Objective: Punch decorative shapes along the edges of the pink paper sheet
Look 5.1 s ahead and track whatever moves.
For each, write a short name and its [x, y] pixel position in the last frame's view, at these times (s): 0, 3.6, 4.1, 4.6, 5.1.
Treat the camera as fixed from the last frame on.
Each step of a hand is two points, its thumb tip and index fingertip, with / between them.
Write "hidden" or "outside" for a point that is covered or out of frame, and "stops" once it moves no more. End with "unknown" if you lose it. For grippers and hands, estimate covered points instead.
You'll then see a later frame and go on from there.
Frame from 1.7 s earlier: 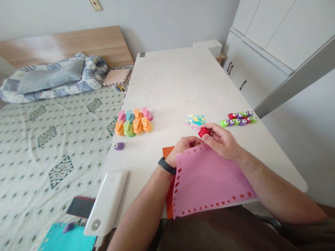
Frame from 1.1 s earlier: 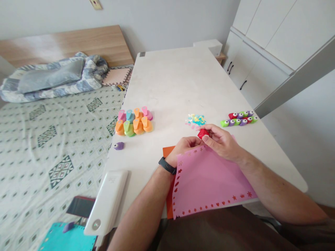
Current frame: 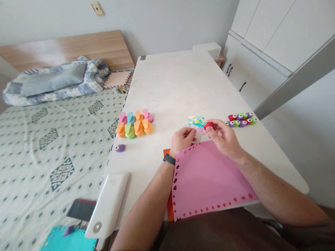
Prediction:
red craft punch: [208, 127] [127, 141] stops
right hand: [208, 129]/[206, 123] [120, 146]/[124, 142] [121, 141]/[125, 133] [152, 128]/[155, 122] [234, 106]/[237, 104]

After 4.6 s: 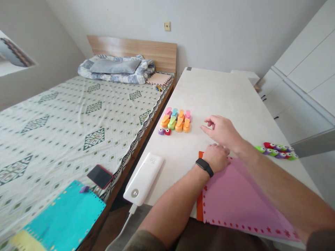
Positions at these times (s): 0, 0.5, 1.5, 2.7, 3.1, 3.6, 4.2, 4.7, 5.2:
red craft punch: [269, 145] [269, 145] hidden [243, 156] [242, 156] [242, 156] [242, 156] [239, 157] [238, 157]
left hand: [231, 161]/[227, 157] [230, 160]/[228, 156] [230, 158]/[229, 157] [233, 155]/[235, 155] [234, 155]/[235, 155] [234, 155]/[236, 155] [238, 156]/[237, 156] [246, 168]/[240, 155] [245, 166]/[236, 156]
right hand: [202, 126]/[204, 123] [280, 133]/[281, 133] unknown

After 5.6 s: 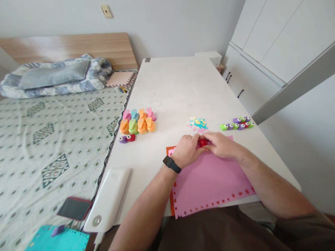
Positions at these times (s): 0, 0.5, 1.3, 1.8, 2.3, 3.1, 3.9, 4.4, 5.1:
red craft punch: [203, 142] [203, 141] [202, 139] [202, 139] [204, 134] [208, 130] [213, 128] [212, 128] [208, 135]
left hand: [209, 149]/[202, 142] [205, 150]/[200, 138] [198, 145]/[198, 142] [198, 144]/[198, 143] [198, 145]/[198, 143] [200, 145]/[199, 141] [200, 146]/[198, 142] [197, 150]/[200, 151] [202, 148]/[203, 148]
right hand: [204, 146]/[201, 145] [203, 147]/[199, 143] [203, 144]/[197, 139] [202, 143]/[196, 139] [204, 137]/[199, 134] [213, 124]/[205, 133] [216, 120]/[209, 128] [216, 124]/[209, 127] [210, 132]/[207, 137]

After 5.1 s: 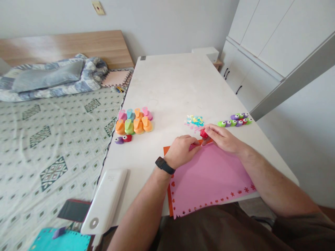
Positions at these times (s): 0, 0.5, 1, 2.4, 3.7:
red craft punch: [204, 133] [204, 132] [214, 133] [211, 139] [211, 139]
right hand: [206, 130]/[204, 136] [206, 129]/[202, 134] [212, 133]/[209, 133] [203, 142]/[205, 146] [204, 142]/[204, 145]

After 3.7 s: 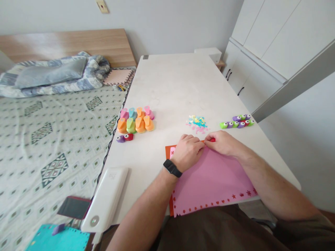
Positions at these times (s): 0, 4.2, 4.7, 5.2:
red craft punch: [213, 140] [135, 135] stops
right hand: [206, 142]/[206, 146] [133, 138]/[134, 137] [132, 140]/[134, 136] [161, 126]/[163, 123]

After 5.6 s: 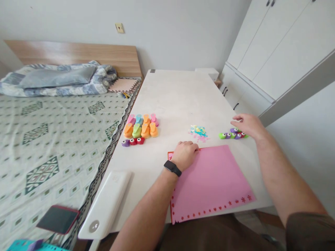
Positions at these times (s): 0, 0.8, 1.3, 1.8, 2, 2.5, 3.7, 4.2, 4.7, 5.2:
purple craft punch: [234, 130] [227, 123] [207, 142] [206, 144] [206, 146] [206, 147] [205, 147] [206, 148] [204, 149] [203, 150]
left hand: [196, 150]/[198, 153] [198, 149]/[198, 152] [198, 148]/[197, 150] [198, 148]/[198, 150] [198, 148]/[198, 150] [198, 148]/[198, 150] [199, 149]/[198, 151] [199, 149]/[198, 151] [209, 157]/[204, 147] [208, 158]/[202, 148]
right hand: [231, 122]/[232, 120] [230, 126]/[230, 124] [210, 145]/[205, 140] [209, 148]/[203, 141] [208, 149]/[202, 142] [207, 152]/[199, 143] [207, 153]/[201, 148] [206, 153]/[204, 151] [205, 154]/[200, 150] [204, 155]/[201, 152]

